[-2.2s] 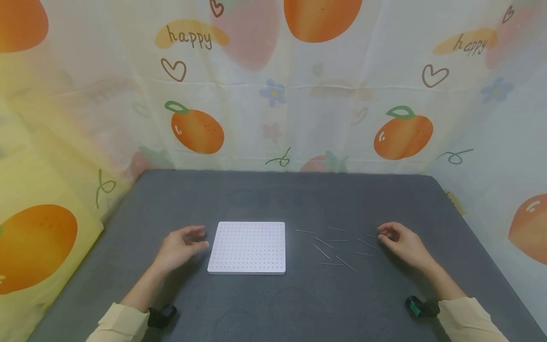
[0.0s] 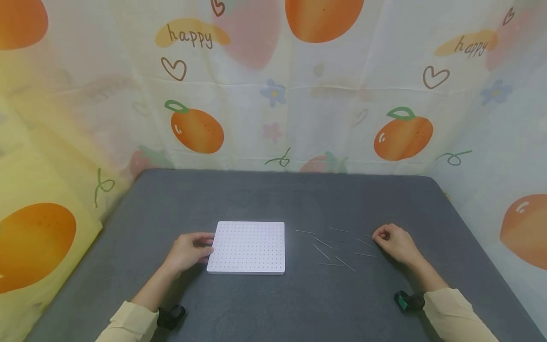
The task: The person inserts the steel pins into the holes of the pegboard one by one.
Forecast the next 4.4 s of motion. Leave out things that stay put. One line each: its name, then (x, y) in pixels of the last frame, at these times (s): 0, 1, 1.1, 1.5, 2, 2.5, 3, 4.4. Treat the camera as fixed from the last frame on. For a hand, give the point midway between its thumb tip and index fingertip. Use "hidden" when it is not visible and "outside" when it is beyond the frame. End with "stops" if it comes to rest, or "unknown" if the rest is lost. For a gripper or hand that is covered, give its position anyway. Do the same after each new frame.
thin steel pin: (372, 237) (362, 227) (358, 225) (344, 219) (326, 215) (305, 215) (286, 220) (254, 235)
right hand: (368, 237) (357, 224) (353, 222) (340, 216) (321, 212) (301, 210) (284, 215) (252, 231)

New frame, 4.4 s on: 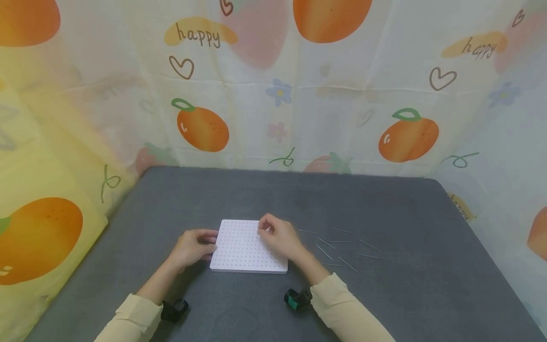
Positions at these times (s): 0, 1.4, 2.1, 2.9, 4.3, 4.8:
right hand: (256, 229) (256, 232) (279, 227) (299, 226) (303, 231) (303, 231)

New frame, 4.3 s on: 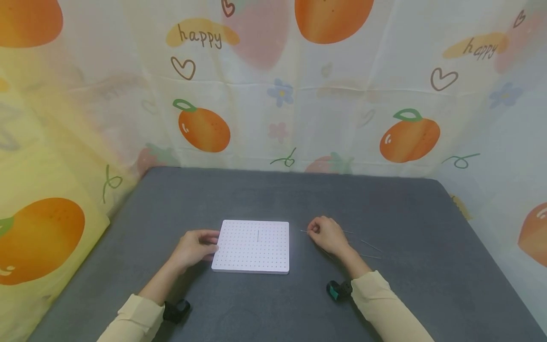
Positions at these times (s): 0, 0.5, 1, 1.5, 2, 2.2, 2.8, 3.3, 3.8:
thin steel pin: (307, 231) (307, 231) (305, 224) (294, 221) (284, 223) (278, 226) (266, 230) (262, 232) (263, 233)
right hand: (304, 232) (305, 231) (302, 223) (290, 218) (279, 219) (275, 221) (264, 226) (260, 228) (259, 230)

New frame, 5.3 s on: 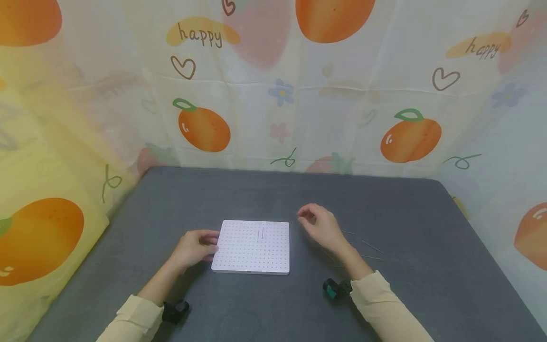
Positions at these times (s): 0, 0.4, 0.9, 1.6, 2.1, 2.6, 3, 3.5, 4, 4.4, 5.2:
thin steel pin: (343, 231) (343, 231) (343, 231) (343, 231) (343, 231) (342, 231) (342, 230) (343, 229) (344, 224) (333, 217) (301, 226)
right hand: (294, 217) (313, 213) (329, 217) (339, 228) (338, 229) (338, 230) (338, 230) (339, 229) (341, 223) (330, 219) (298, 225)

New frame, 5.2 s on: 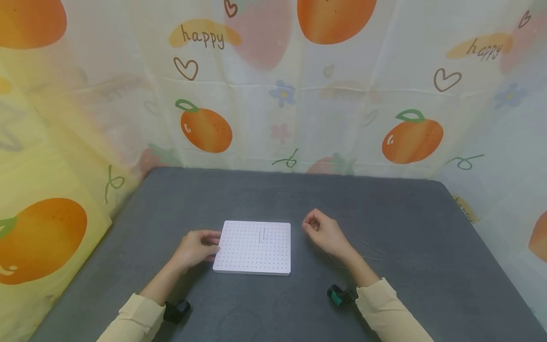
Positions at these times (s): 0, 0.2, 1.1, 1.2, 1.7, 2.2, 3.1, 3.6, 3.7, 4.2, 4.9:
thin steel pin: (303, 226) (297, 228) (272, 239) (269, 240) (261, 242) stops
right hand: (300, 225) (294, 226) (269, 234) (267, 236) (259, 240) (256, 242) (257, 242) (271, 233) (274, 233) (292, 229) (329, 225)

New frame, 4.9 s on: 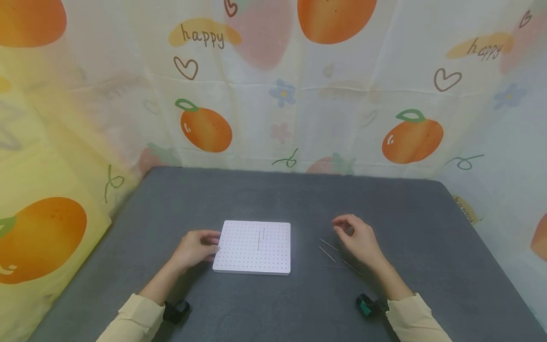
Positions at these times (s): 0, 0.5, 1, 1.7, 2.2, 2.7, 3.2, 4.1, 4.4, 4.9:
thin steel pin: (372, 247) (372, 247) (372, 247) (371, 247) (370, 247) (370, 248) (368, 246) (346, 233) (334, 228) (317, 225)
right hand: (329, 225) (349, 231) (363, 240) (366, 247) (366, 248) (366, 248) (364, 245) (341, 230) (330, 228) (313, 226)

